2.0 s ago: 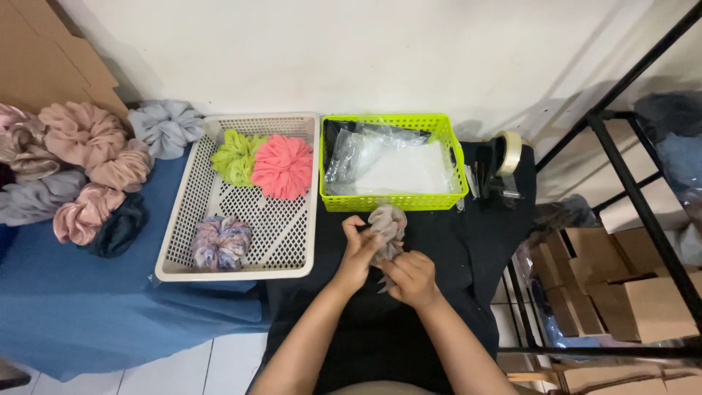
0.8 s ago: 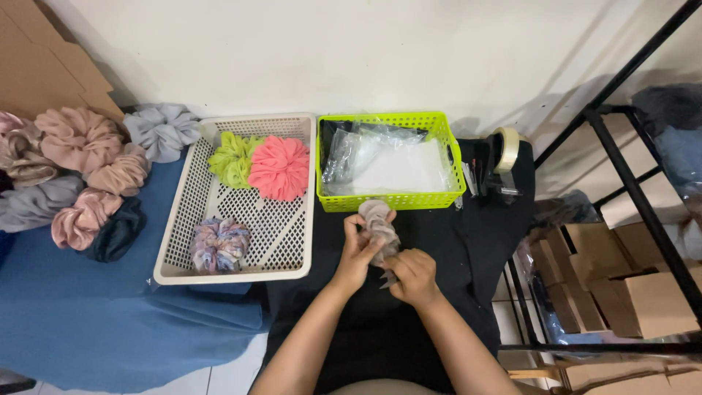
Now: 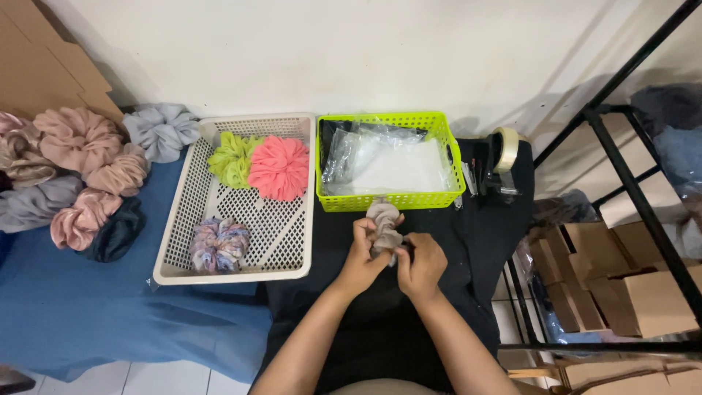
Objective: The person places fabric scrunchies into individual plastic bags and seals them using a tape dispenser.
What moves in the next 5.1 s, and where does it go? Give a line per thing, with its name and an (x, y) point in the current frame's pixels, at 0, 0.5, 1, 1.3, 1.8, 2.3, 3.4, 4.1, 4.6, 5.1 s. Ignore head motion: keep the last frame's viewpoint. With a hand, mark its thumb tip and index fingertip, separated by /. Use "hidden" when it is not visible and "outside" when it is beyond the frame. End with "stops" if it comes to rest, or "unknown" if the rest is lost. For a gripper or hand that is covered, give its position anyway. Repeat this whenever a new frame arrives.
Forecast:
small black thread snips: (408, 249) (401, 258) (393, 268) (399, 249) (407, 253) (391, 271) (413, 254) (398, 265) (406, 251) (418, 245)
left hand: (393, 249)/(379, 225) (390, 254)/(379, 232) (387, 237)/(369, 219) (386, 245)/(373, 225) (396, 261)/(386, 233) (390, 236)/(372, 217) (402, 263)/(385, 211) (390, 237)/(363, 207) (390, 247)/(389, 217) (394, 246)/(393, 222)
right hand: (397, 249)/(406, 238) (395, 250)/(395, 249) (382, 273)/(387, 252) (391, 254)/(398, 242) (399, 249)/(402, 242) (384, 262)/(385, 254) (405, 243)/(404, 241) (387, 271)/(393, 248) (389, 246)/(402, 235) (413, 244)/(414, 238)

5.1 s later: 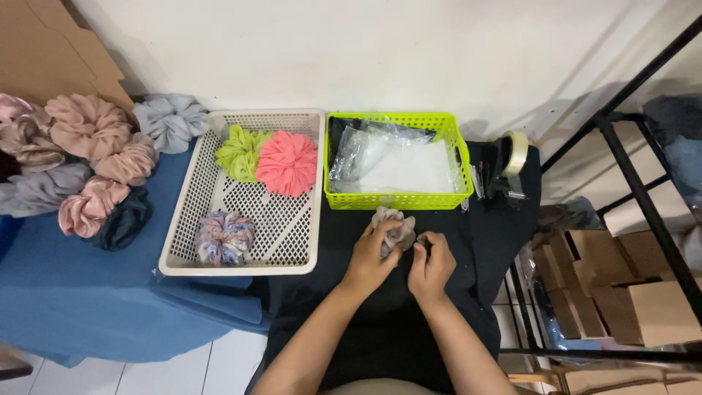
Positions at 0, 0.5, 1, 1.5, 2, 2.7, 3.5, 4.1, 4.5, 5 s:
small black thread snips: (424, 245) (417, 260) (393, 274) (407, 255) (413, 260) (411, 261) (416, 260) stops
left hand: (400, 245)/(401, 221) (405, 263)/(397, 215) (390, 240)/(372, 206) (401, 249)/(381, 208) (402, 259)/(393, 211) (398, 244)/(369, 203) (413, 262)/(395, 212) (402, 245)/(376, 202) (405, 251)/(385, 201) (386, 236)/(366, 197)
right hand: (420, 244)/(421, 237) (408, 249)/(411, 249) (382, 279)/(387, 260) (401, 256)/(405, 248) (400, 262)/(409, 244) (399, 260)/(406, 247) (408, 250)/(408, 248) (407, 261)/(413, 238) (408, 256)/(413, 249) (407, 259)/(404, 263)

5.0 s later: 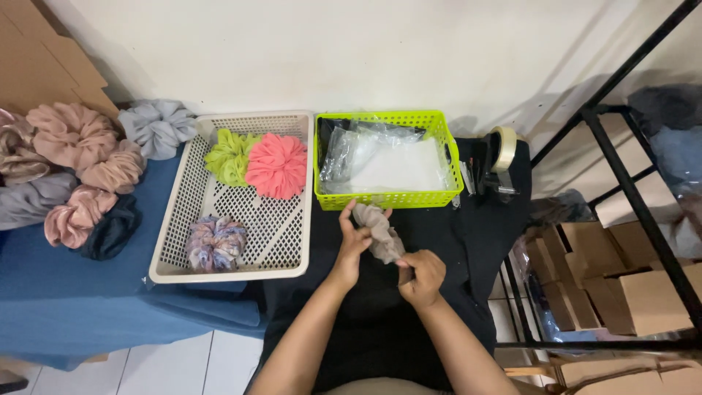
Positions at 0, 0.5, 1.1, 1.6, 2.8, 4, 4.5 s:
grey-beige fabric scrunchie: (378, 233) (378, 229) (384, 231) (386, 232) (391, 242) (391, 245) (379, 234)
left hand: (378, 235)/(357, 196) (391, 244)/(368, 201) (399, 255)/(379, 206) (395, 255)/(383, 214) (390, 255)/(388, 235) (372, 223)/(375, 229) (346, 219)/(355, 219)
right hand: (400, 257)/(398, 261) (396, 248)/(405, 234) (388, 255)/(397, 242) (400, 249)/(406, 239) (441, 242)/(435, 242) (421, 231)/(416, 237) (411, 236)/(410, 237)

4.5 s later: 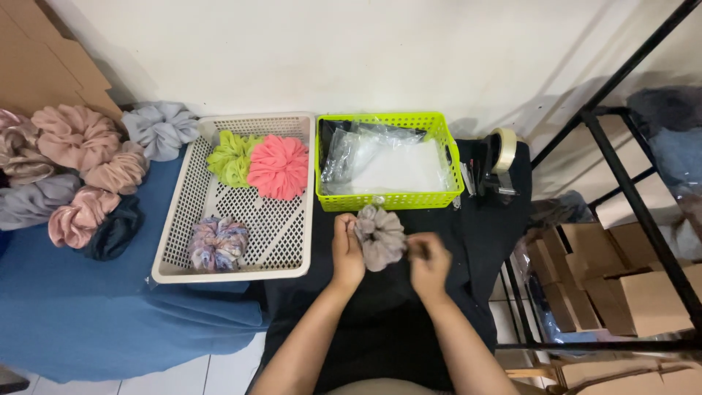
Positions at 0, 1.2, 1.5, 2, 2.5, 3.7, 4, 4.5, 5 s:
small black thread snips: hidden (428, 256) (426, 251) (424, 244) (422, 237) (400, 266) (407, 257) (419, 242) (419, 244)
right hand: (412, 239)/(410, 239) (412, 255)/(436, 225) (419, 239)/(408, 225) (415, 237)/(408, 232) (431, 234)/(420, 225) (396, 268)/(398, 255) (433, 251)/(436, 237) (422, 244)/(416, 235) (421, 246)/(414, 238)

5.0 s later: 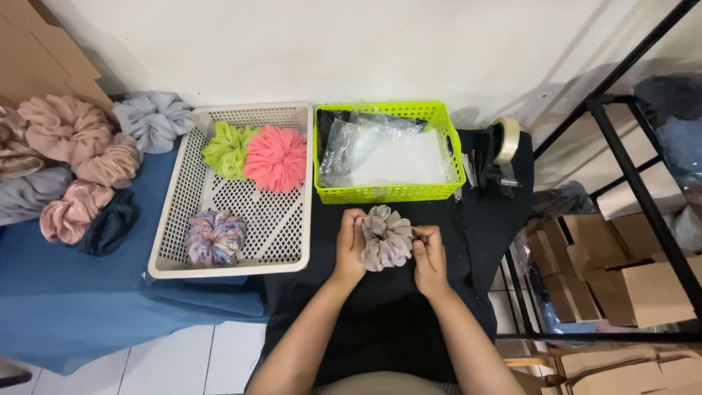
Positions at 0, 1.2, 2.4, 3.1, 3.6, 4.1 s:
grey-beige fabric scrunchie: (386, 237) (387, 238) (372, 229) (373, 230) stops
small black thread snips: (419, 237) (422, 240) (414, 251) (405, 245) (420, 242) (415, 239)
right hand: (421, 239)/(414, 231) (423, 244)/(420, 233) (411, 257)/(411, 242) (403, 248)/(405, 236) (419, 244)/(417, 233) (415, 245)/(411, 232)

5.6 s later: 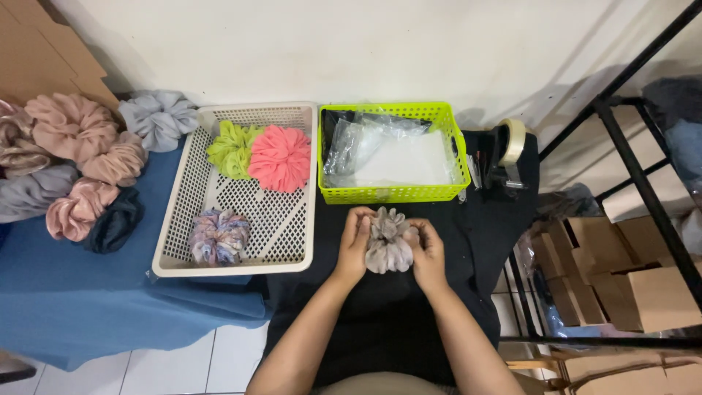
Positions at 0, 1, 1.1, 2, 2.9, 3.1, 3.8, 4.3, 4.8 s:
grey-beige fabric scrunchie: (389, 240) (406, 226) (404, 222) (394, 241) (397, 233) (398, 233) (253, 231) stops
small black thread snips: hidden (444, 231) (441, 233) (430, 235) (442, 238) (442, 235) (438, 238) (412, 223) (408, 224)
left hand: (365, 215)/(373, 212) (364, 220)/(357, 205) (372, 220)/(372, 205) (387, 243)/(377, 214) (388, 230)/(375, 203) (401, 236)/(385, 210) (262, 232)/(239, 212) (280, 249)/(266, 229) (365, 236)/(363, 225)
right hand: (404, 231)/(405, 224) (428, 220)/(431, 220) (427, 221)/(431, 220) (407, 231)/(420, 216) (422, 222)/(423, 223) (426, 219)/(426, 221) (429, 222)/(425, 226) (408, 235)/(415, 208) (426, 240)/(414, 214)

